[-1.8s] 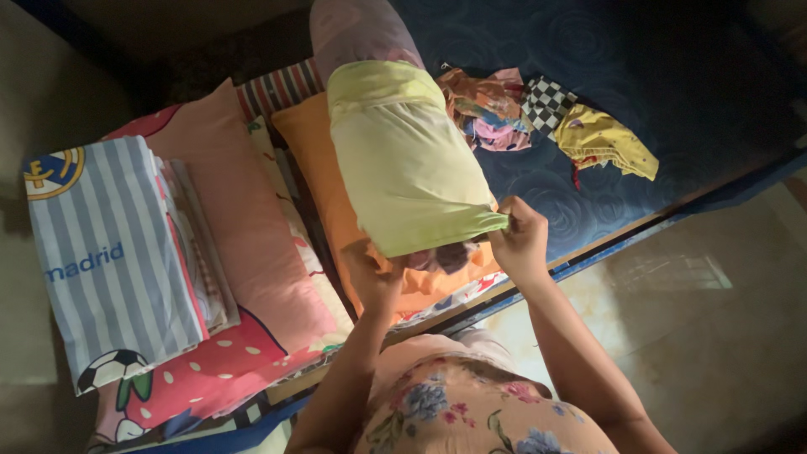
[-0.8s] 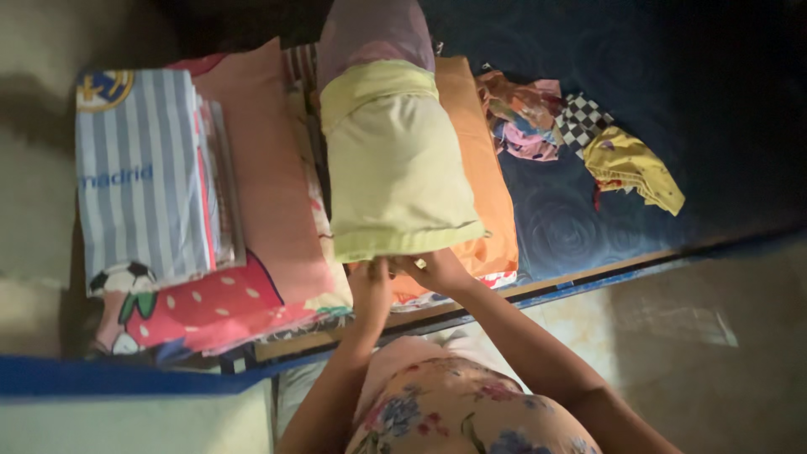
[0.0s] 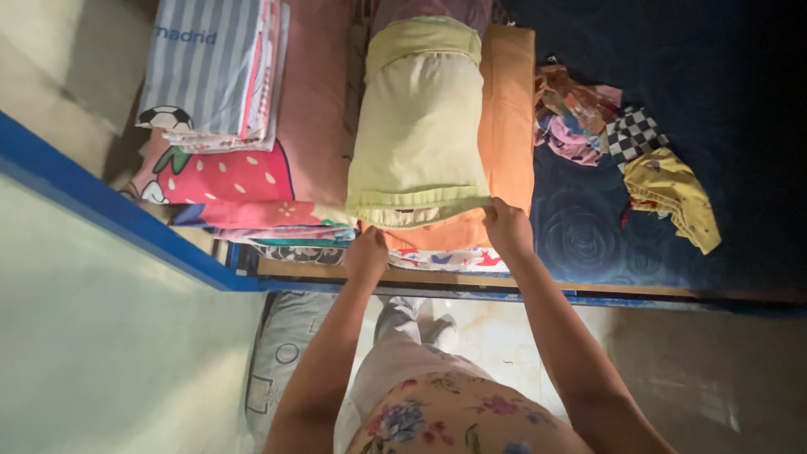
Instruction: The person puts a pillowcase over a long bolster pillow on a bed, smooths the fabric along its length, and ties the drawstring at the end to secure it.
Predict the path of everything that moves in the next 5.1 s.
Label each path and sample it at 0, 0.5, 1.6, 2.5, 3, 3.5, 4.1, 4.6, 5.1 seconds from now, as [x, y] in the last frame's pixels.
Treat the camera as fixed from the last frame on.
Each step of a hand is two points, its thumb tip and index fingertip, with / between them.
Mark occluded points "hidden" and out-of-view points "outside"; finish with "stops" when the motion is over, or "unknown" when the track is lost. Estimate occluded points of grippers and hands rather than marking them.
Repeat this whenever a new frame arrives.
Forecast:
light green drawstring pillowcase: [419, 124] [411, 119] [401, 129] [414, 145] [435, 141] [428, 149] [403, 173] [405, 158] [416, 161]
long purple bolster pillow: [431, 10] [424, 15] [413, 24] hidden hidden hidden [396, 81] [402, 73] [409, 65]
left hand: [380, 231]/[377, 238] [461, 226]/[482, 203] [417, 255]/[422, 247] [452, 252]/[468, 255] [460, 214]/[464, 224] [452, 251]/[464, 249] [437, 320]/[438, 323] [424, 251]/[424, 247] [427, 267]/[426, 269]
right hand: [486, 206]/[491, 209] [473, 219]/[477, 224] [446, 268]/[442, 283] [462, 314]/[464, 311] [488, 339]/[498, 347] [495, 321]/[496, 320] [432, 272]/[420, 281] [436, 255]/[432, 258] [450, 270]/[442, 275]

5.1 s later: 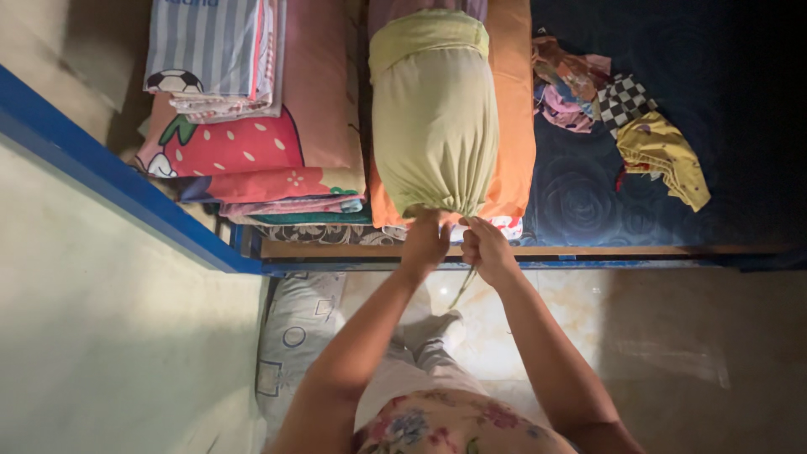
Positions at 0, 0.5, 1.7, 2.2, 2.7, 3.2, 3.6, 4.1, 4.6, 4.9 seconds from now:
light green drawstring pillowcase: [434, 111] [428, 106] [410, 105] [384, 111] [385, 110] [391, 110] [390, 108] [394, 110] stops
long purple bolster pillow: [426, 6] hidden outside outside outside outside outside outside outside outside
left hand: [447, 222]/[446, 224] [454, 212]/[462, 204] [439, 236]/[438, 229] [424, 229]/[431, 240] [400, 222]/[394, 235] [401, 211]/[385, 223] [400, 205]/[385, 218] [399, 208]/[383, 220] [397, 240]/[384, 253] [396, 246]/[384, 258]
right hand: [473, 220]/[465, 226] [470, 218]/[466, 229] [457, 230]/[449, 244] [419, 251]/[417, 244] [398, 227]/[415, 215] [409, 233]/[415, 232] [408, 209]/[416, 213] [408, 228]/[416, 232] [411, 227]/[414, 216] [415, 228]/[418, 213]

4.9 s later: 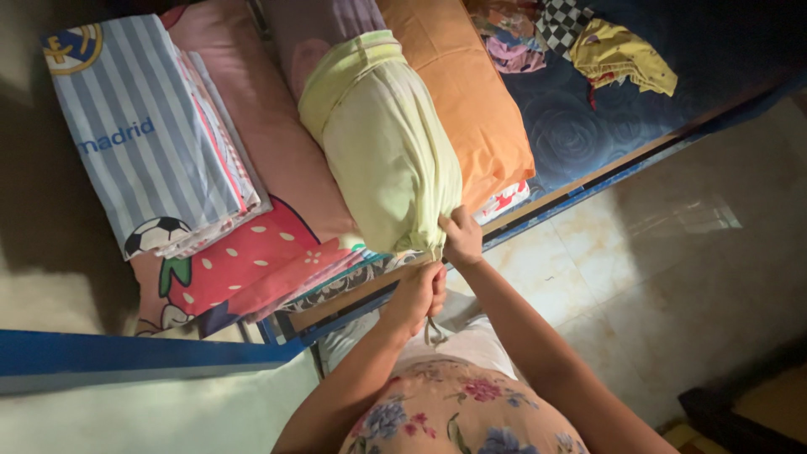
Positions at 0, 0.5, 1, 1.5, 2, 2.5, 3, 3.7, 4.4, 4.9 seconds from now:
light green drawstring pillowcase: [381, 141] [378, 138] [367, 127] [375, 121] [366, 118] [368, 119] [378, 133] [378, 129] [369, 123] [365, 142]
long purple bolster pillow: [320, 25] [317, 20] [297, 16] [313, 2] [297, 9] [299, 4] [311, 17] [309, 23] [303, 31] [294, 45]
left hand: [441, 265]/[436, 281] [429, 258]/[425, 276] [410, 226]/[402, 249] [442, 258]/[438, 282] [418, 239]/[410, 258] [437, 257]/[431, 274] [456, 270]/[454, 270] [445, 226]/[458, 237] [435, 175]/[437, 179] [427, 219]/[443, 216]
right hand: [442, 230]/[440, 218] [436, 229]/[432, 224] [430, 221]/[447, 204] [409, 189]/[418, 184] [416, 218]/[420, 211] [425, 212]/[429, 211] [462, 228]/[441, 246] [456, 254]/[448, 263] [456, 267]/[456, 284] [466, 258]/[457, 274]

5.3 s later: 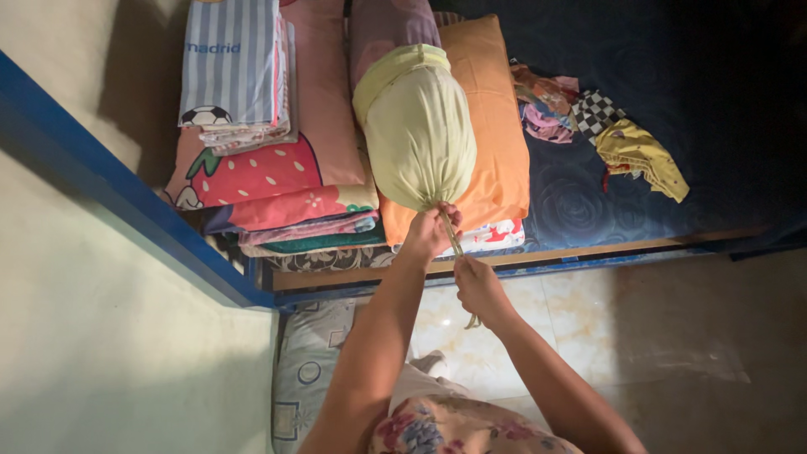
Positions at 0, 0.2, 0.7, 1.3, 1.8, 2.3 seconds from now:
light green drawstring pillowcase: [416, 126] [417, 130] [405, 133] [437, 110] [441, 103] [447, 93]
long purple bolster pillow: [393, 30] [390, 34] [386, 36] outside outside outside
left hand: [443, 207]/[442, 209] [448, 204]/[448, 209] [429, 226]/[436, 237] [448, 211]/[443, 220] [502, 197]/[501, 197] [480, 195]/[481, 187]
right hand: [459, 262]/[455, 276] [462, 265]/[457, 278] [479, 259]/[479, 253] [474, 204]/[465, 208] [465, 235]/[462, 234] [489, 217]/[477, 225]

